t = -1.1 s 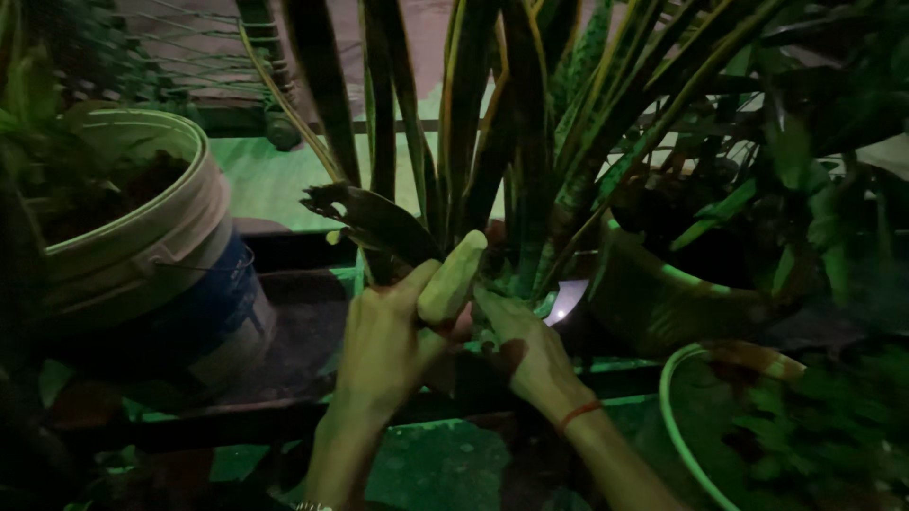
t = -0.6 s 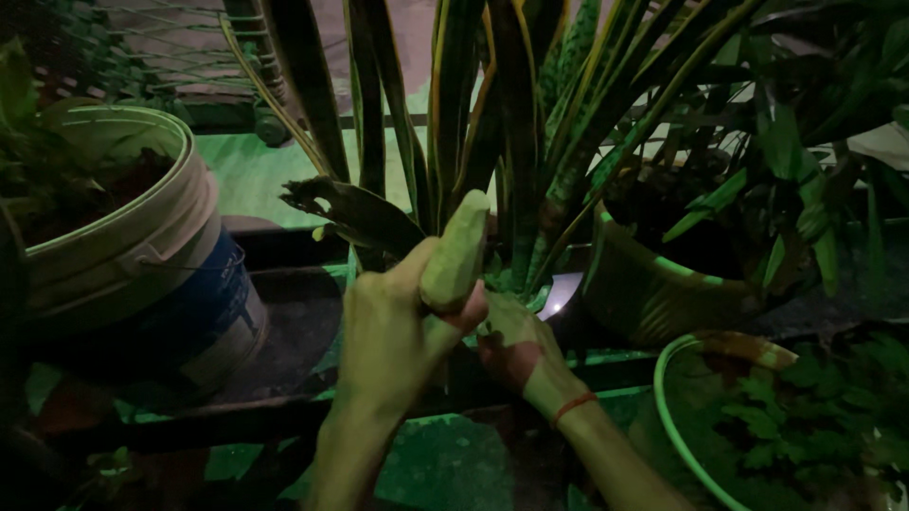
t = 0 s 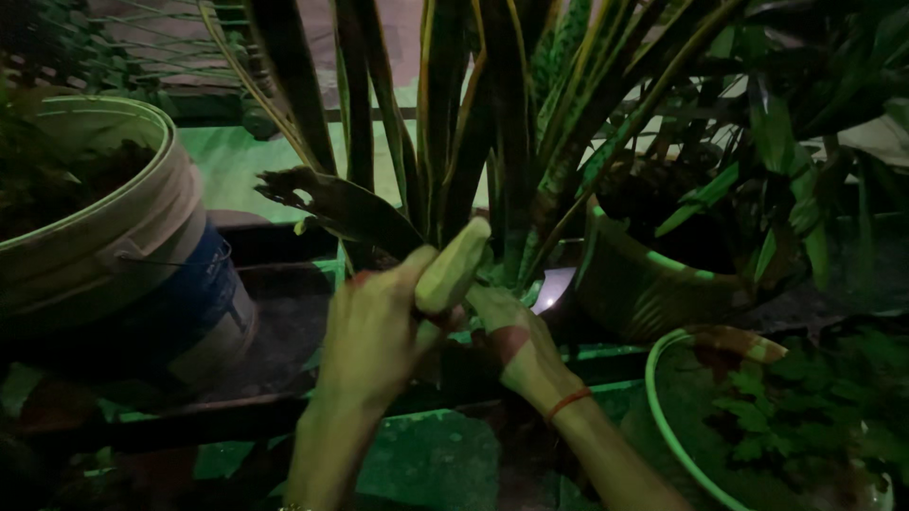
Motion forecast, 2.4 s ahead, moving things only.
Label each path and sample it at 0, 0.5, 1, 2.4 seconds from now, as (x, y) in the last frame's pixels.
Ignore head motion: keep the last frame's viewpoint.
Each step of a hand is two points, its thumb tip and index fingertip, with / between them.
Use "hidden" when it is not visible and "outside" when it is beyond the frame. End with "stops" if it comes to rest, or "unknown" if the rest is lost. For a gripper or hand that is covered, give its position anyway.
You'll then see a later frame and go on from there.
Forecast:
wooden-handled garden tool: (452, 270) (386, 252) (391, 249) (491, 287)
left hand: (459, 313)/(440, 265) (406, 283)/(387, 242) (415, 278)/(392, 240) (507, 308)/(497, 274)
right hand: (476, 331)/(460, 296) (480, 337)/(458, 271) (488, 334)/(459, 271) (608, 295)/(580, 276)

